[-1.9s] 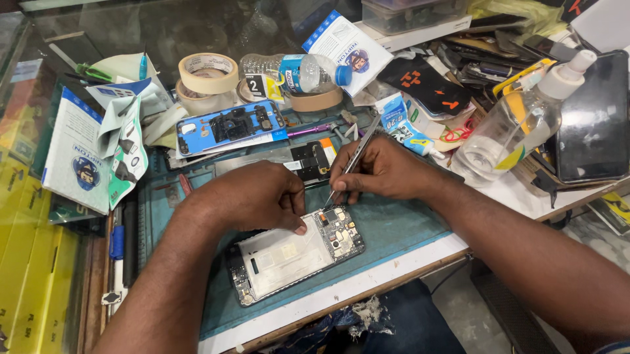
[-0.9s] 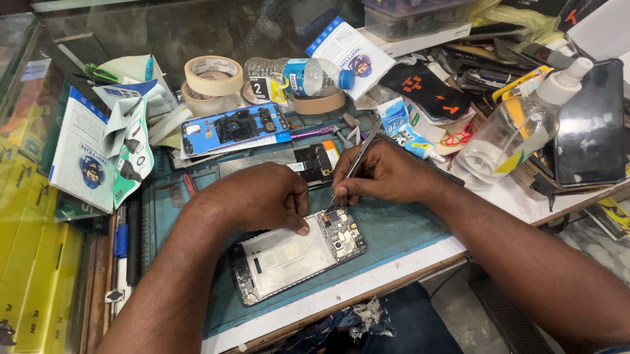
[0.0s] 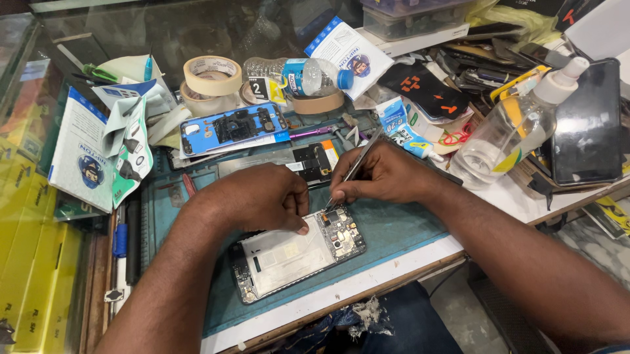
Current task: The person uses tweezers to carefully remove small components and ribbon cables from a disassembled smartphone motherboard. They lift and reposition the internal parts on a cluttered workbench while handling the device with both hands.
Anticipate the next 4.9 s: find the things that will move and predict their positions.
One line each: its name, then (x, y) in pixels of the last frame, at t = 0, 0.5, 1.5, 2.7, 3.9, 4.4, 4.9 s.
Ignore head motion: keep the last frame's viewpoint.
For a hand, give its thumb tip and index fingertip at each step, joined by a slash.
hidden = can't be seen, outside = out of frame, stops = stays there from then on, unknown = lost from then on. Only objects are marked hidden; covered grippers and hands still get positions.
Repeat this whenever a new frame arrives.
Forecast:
right hand: (337, 193)/(335, 191) (339, 198)/(335, 193) (339, 196)/(336, 193) (340, 200)/(341, 196) (342, 205)/(341, 201) stops

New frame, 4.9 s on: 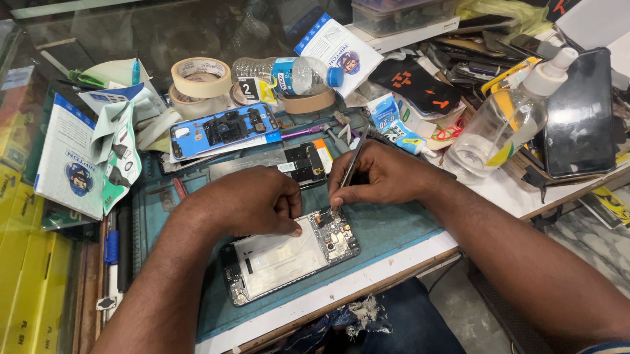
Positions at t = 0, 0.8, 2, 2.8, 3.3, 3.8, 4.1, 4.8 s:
right hand: (336, 204)/(335, 201) (335, 204)/(336, 199) (336, 205)/(335, 201) (337, 190)/(339, 192) (337, 190)/(336, 190) (336, 192)/(335, 193) (337, 194)/(336, 194) (340, 188)/(340, 187)

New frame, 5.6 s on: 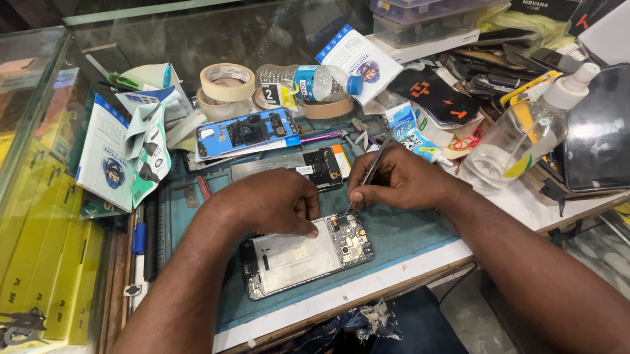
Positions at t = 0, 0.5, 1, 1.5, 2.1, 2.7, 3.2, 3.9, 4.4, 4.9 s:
metal tweezers: (371, 173) (374, 176) (373, 181) (370, 179) (371, 181) (370, 181) (379, 172) (382, 187) stops
right hand: (355, 198)/(354, 196) (357, 211)/(360, 207) (357, 207)/(364, 208) (358, 207)/(366, 209) (358, 217)/(359, 215) (357, 217)/(357, 214) (365, 209)/(361, 203) (375, 229)/(367, 220) stops

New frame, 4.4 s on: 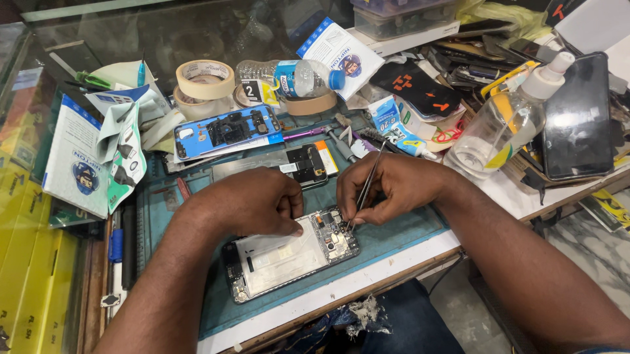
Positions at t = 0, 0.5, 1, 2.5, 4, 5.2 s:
metal tweezers: (368, 183) (369, 183) (369, 184) (369, 185) (359, 199) (359, 205)
right hand: (361, 226)/(353, 217) (361, 228)/(353, 219) (361, 227)/(353, 218) (361, 227)/(356, 218) (353, 239)/(348, 234) (350, 246)/(341, 240)

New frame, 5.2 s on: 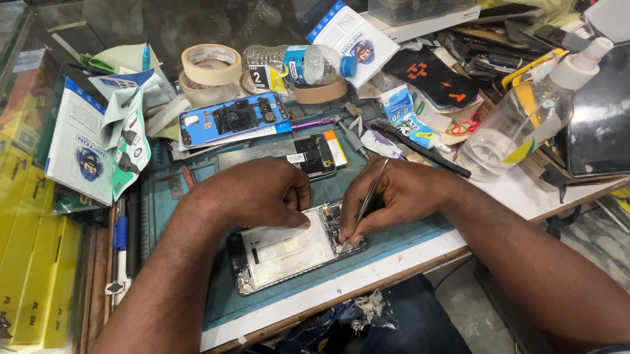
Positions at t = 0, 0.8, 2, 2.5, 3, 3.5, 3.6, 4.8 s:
metal tweezers: (369, 199) (366, 194) (359, 178) (357, 180) (356, 181) (358, 179) stops
right hand: (359, 240)/(350, 234) (354, 236)/(344, 229) (343, 214)/(336, 206) (342, 215)/(335, 206) (343, 215)/(336, 207) (342, 213)/(336, 206) (341, 211)/(335, 204) (340, 201)/(335, 199)

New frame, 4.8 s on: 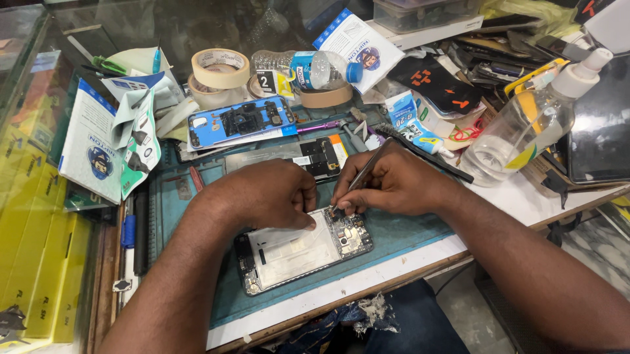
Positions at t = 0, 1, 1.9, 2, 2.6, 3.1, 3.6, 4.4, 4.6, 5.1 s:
metal tweezers: (362, 176) (366, 156) (392, 150) (393, 152) (389, 160) (393, 183) (397, 188) (398, 190) (399, 190) (407, 199)
opened smartphone chassis with motherboard: (304, 248) (304, 246) (300, 241) (300, 241) (302, 237) (304, 239) (306, 242) (307, 243) (307, 243) (319, 251)
left hand: (308, 233)/(304, 216) (308, 230)/(305, 214) (321, 231)/(312, 213) (322, 230)/(311, 213) (325, 224)/(314, 205) (328, 213)/(332, 209) (318, 212)/(319, 215) (312, 229)/(307, 223) (313, 231)/(306, 224) (327, 243)/(317, 242)
right hand: (346, 201)/(341, 200) (349, 175)/(352, 170) (357, 165)/(356, 161) (357, 163)/(356, 157) (360, 163)/(352, 156) (362, 203)/(360, 184) (364, 209)/(364, 190) (364, 211)/(366, 191) (365, 212)/(367, 192) (380, 230)/(381, 212)

